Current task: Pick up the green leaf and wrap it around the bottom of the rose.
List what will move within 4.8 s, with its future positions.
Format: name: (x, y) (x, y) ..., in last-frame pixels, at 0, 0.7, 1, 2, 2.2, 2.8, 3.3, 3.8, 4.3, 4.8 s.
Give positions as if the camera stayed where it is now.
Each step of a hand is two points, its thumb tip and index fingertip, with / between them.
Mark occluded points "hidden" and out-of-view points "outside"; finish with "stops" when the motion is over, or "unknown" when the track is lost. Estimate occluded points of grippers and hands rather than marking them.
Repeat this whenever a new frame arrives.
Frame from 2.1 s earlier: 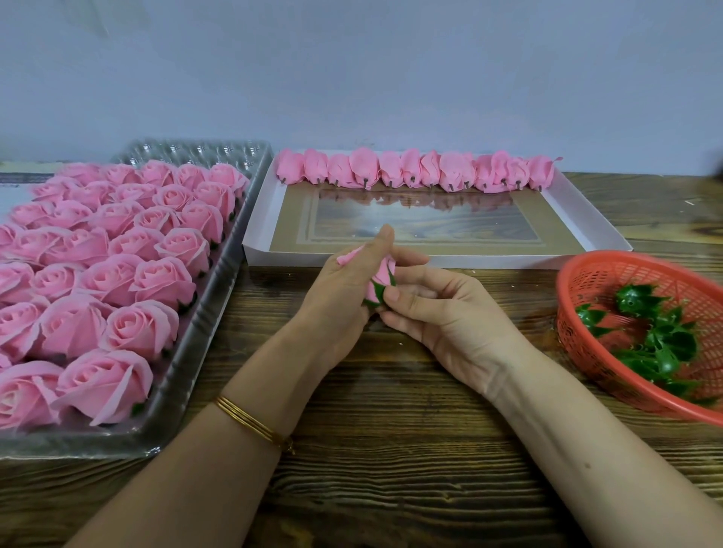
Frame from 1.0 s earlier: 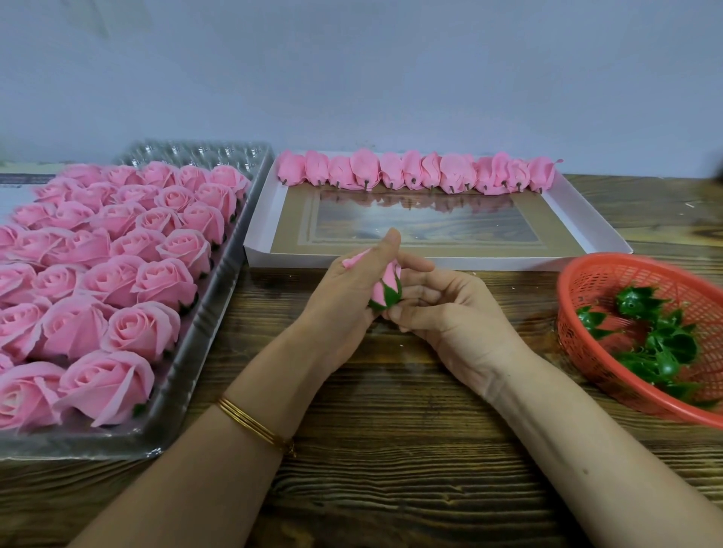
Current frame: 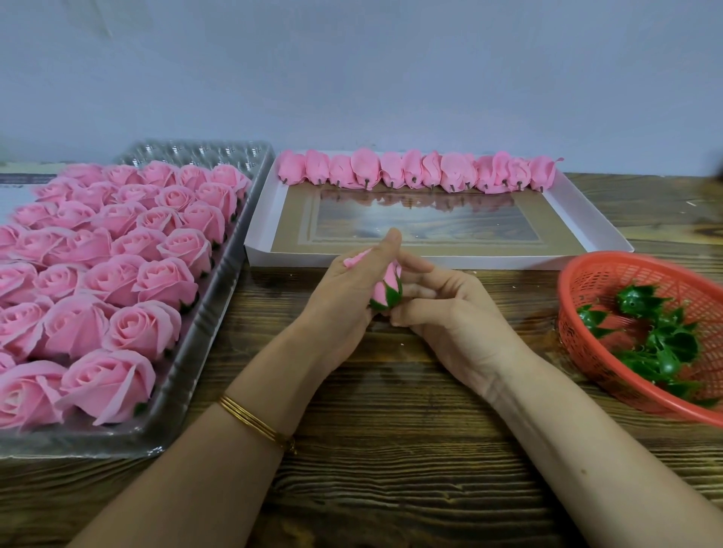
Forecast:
pink rose with green sepal: (384, 280) (383, 273) (384, 266) (390, 263) (386, 264) (382, 268) (389, 274) (394, 280) (395, 286) (404, 284)
left hand: (402, 234)/(432, 269) (411, 241)/(440, 270) (418, 250)/(420, 237) (439, 285)/(434, 265) (438, 288)/(436, 264) (431, 281)/(427, 285) (432, 282)/(428, 293) (435, 289)/(443, 280) (441, 304)/(443, 289) (431, 312)/(428, 309)
right hand: (388, 326)/(372, 266) (384, 312)/(377, 270) (384, 307)/(379, 276) (384, 306)/(411, 267) (379, 310)/(421, 259) (383, 319)/(403, 250) (420, 271)/(408, 247) (407, 272)/(395, 256) (395, 272)/(387, 257) (386, 288)/(377, 268)

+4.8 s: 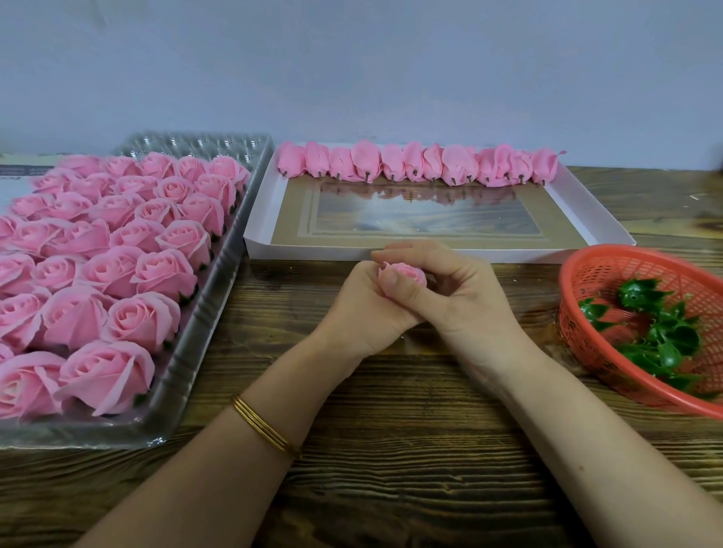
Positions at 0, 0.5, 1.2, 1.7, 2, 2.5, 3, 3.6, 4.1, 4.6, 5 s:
pink rose with green sepal: (404, 277) (403, 278) (407, 285) (416, 282) (411, 283) (414, 280) (409, 278) (400, 274) (388, 273) (394, 285) (409, 277)
left hand: (431, 305)/(428, 302) (428, 298)/(434, 296) (436, 312)/(437, 300) (435, 291)/(436, 306) (430, 295)/(431, 302) (425, 291)/(432, 303) (416, 282)/(426, 295) (411, 276)/(415, 294) (428, 289)/(431, 276) (429, 305)/(442, 295) (430, 297)/(432, 290)
right hand: (387, 280)/(378, 260) (379, 288)/(363, 256) (416, 246)/(401, 247) (370, 278)/(381, 261) (366, 293)/(374, 257) (375, 278)/(380, 265) (377, 266)/(373, 235) (368, 273)/(371, 239) (392, 267)/(387, 238) (392, 265)/(380, 258) (376, 280)/(376, 262)

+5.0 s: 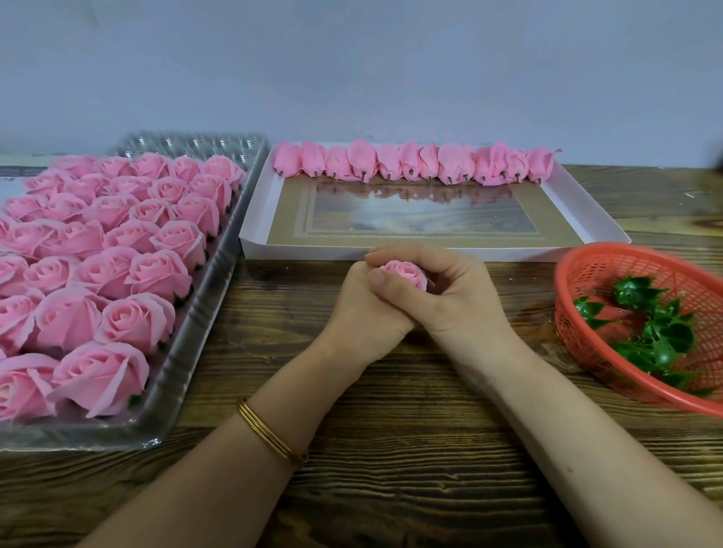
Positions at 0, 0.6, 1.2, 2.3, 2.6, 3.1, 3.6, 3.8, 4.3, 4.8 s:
pink rose with green sepal: (404, 276) (401, 283) (401, 286) (393, 274) (379, 263) stops
left hand: (426, 296)/(428, 289) (430, 315)/(430, 294) (431, 323)/(430, 305) (422, 308)/(423, 300) (420, 287)/(434, 269) (452, 283)/(414, 292) (430, 255)/(402, 277) (431, 258)/(411, 272) (450, 275)/(402, 289) (436, 287)/(421, 266)
right hand: (371, 280)/(371, 262) (402, 269)/(395, 249) (396, 292)/(390, 276) (432, 255)/(391, 243) (417, 269)/(383, 255) (404, 289)/(361, 269) (385, 287)/(355, 266) (385, 284)/(356, 265) (384, 295)/(352, 270) (379, 299)/(353, 260)

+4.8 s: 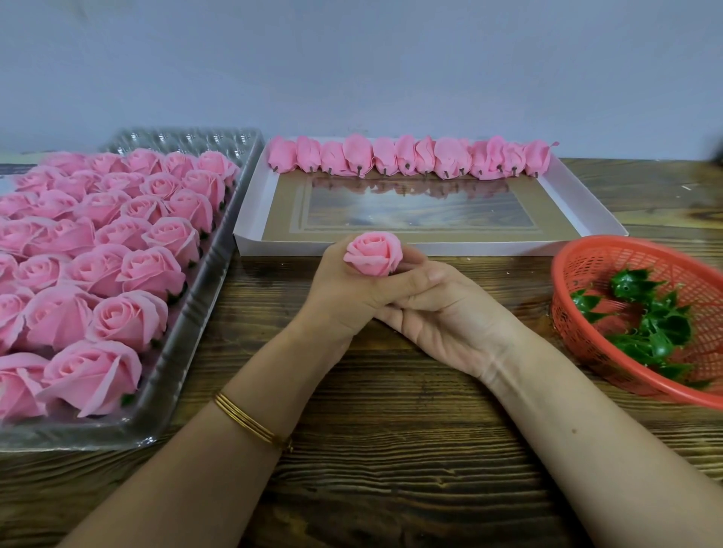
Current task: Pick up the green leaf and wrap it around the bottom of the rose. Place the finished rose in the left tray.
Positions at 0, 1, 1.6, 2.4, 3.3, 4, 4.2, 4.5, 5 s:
pink rose with green sepal: (374, 253) (381, 254) (378, 263) (378, 266) (379, 242) (270, 100) (230, 109) (203, 119) (225, 145)
left hand: (432, 282)/(417, 261) (440, 266)/(386, 229) (406, 259)/(391, 250) (392, 266)/(390, 264) (388, 250)/(385, 247) (293, 93)/(286, 89) (246, 103)/(241, 98) (221, 117)/(213, 115) (236, 144)/(228, 144)
right hand: (375, 295)/(349, 256) (377, 303)/(358, 271) (376, 301)/(363, 267) (381, 304)/(385, 264) (366, 292)/(378, 260) (375, 286)/(376, 261) stops

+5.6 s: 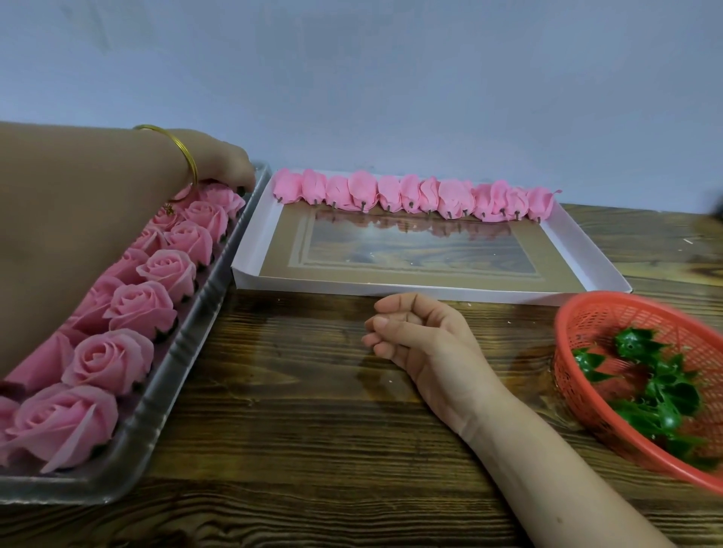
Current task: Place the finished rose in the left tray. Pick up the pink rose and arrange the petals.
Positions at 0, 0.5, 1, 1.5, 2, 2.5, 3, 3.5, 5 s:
left hand: (239, 192)/(229, 197) (260, 194)/(240, 205) (269, 206)/(235, 205) (274, 210)/(237, 203) (266, 214)/(244, 203) (264, 178)/(238, 187) (352, 130)/(346, 134) (390, 191)/(399, 193) (377, 269)/(379, 272)
right hand: (371, 327)/(371, 307) (370, 327)/(370, 308) (371, 328)/(372, 308) (371, 328)/(372, 308) (375, 327)/(372, 307) (372, 327)/(373, 308) (373, 326)/(373, 307) (375, 326)/(376, 308) (425, 278)/(429, 265)

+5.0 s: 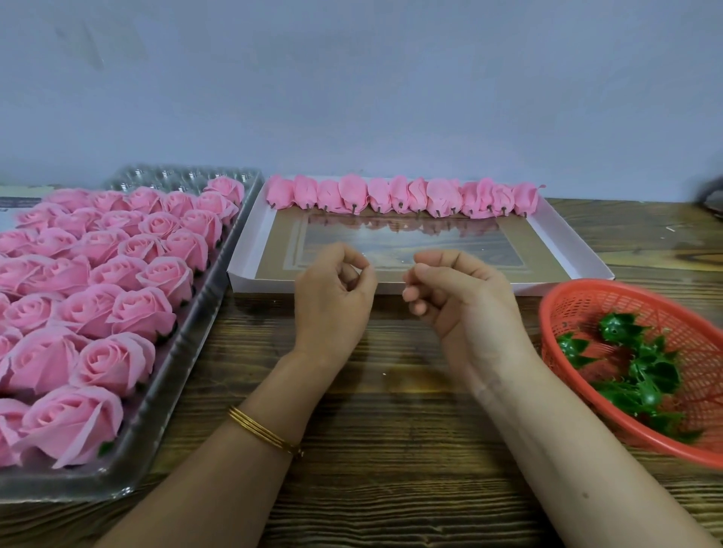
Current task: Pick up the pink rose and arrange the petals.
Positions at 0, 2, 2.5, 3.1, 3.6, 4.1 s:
right hand: (411, 273)/(414, 260) (519, 193)/(529, 203) unknown

